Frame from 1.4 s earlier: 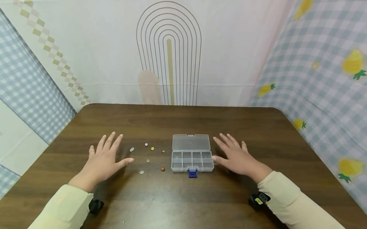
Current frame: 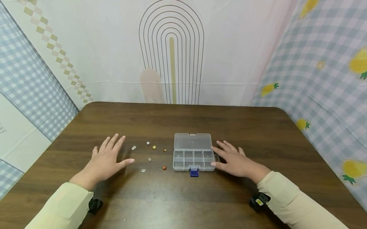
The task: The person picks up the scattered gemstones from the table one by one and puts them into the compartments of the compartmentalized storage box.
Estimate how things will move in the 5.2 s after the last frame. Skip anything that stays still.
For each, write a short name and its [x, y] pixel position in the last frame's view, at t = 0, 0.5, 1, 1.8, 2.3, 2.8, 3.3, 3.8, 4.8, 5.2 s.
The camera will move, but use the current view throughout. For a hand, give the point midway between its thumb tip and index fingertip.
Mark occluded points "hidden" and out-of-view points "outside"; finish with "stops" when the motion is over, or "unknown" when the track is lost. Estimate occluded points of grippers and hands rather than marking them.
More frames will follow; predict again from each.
pale translucent gemstone: hidden hidden hidden hidden hidden hidden [129, 162] [129, 162] [130, 159] [135, 149]
left hand: [131, 147] [133, 150] [132, 151] [132, 155] [131, 157] [132, 158] [132, 160] [133, 161] [134, 159] [137, 148]

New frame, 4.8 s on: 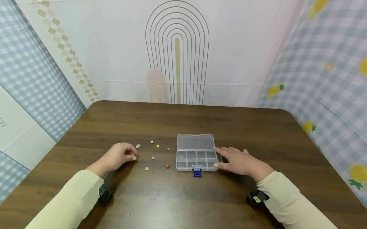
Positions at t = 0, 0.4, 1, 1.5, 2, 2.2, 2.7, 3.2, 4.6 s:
pale translucent gemstone: [134, 157] [139, 147] [153, 140] hidden hidden hidden hidden hidden hidden
left hand: [138, 157] [141, 147] [155, 140] [168, 141] [178, 142] [181, 143] [191, 144] [203, 147] [216, 153]

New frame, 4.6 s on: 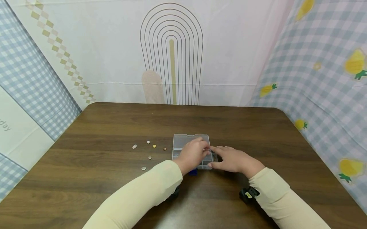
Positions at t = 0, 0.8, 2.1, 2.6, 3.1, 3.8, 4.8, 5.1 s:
left hand: [212, 152] [210, 144] [163, 128] [152, 128] [142, 130] [139, 138] [138, 145] [138, 146]

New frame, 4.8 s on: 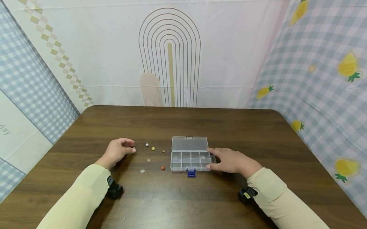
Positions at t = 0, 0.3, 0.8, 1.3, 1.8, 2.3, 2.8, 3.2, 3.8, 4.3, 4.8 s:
oval white gemstone: [134, 149] [133, 148] [134, 149] [134, 149] [134, 148] [134, 143] [139, 140] [144, 138] [152, 135] [165, 138] [176, 142]
left hand: [137, 147] [137, 149] [137, 149] [137, 149] [137, 148] [137, 143] [141, 139] [146, 136] [157, 134] [169, 138] [180, 141]

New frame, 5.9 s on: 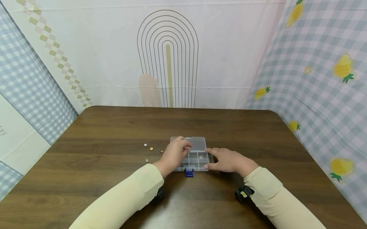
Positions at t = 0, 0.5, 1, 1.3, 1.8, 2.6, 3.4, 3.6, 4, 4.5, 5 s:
oval white gemstone: [188, 148] [191, 150] [192, 153] [192, 155] [192, 158] stops
left hand: [192, 149] [195, 151] [197, 152] [197, 150] [191, 144] [168, 131] [154, 133] [151, 134] [149, 137] [149, 140] [149, 143]

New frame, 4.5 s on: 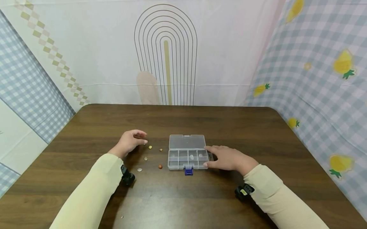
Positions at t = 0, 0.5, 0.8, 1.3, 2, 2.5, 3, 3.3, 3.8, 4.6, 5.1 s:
small round white gemstone: [144, 143] [144, 143] [144, 143] [144, 144] [145, 143] [145, 142] [143, 140] [142, 138] [148, 137] [165, 137] [173, 140]
left hand: [148, 139] [148, 142] [148, 143] [148, 143] [148, 143] [148, 142] [145, 139] [144, 137] [150, 136] [167, 137] [176, 140]

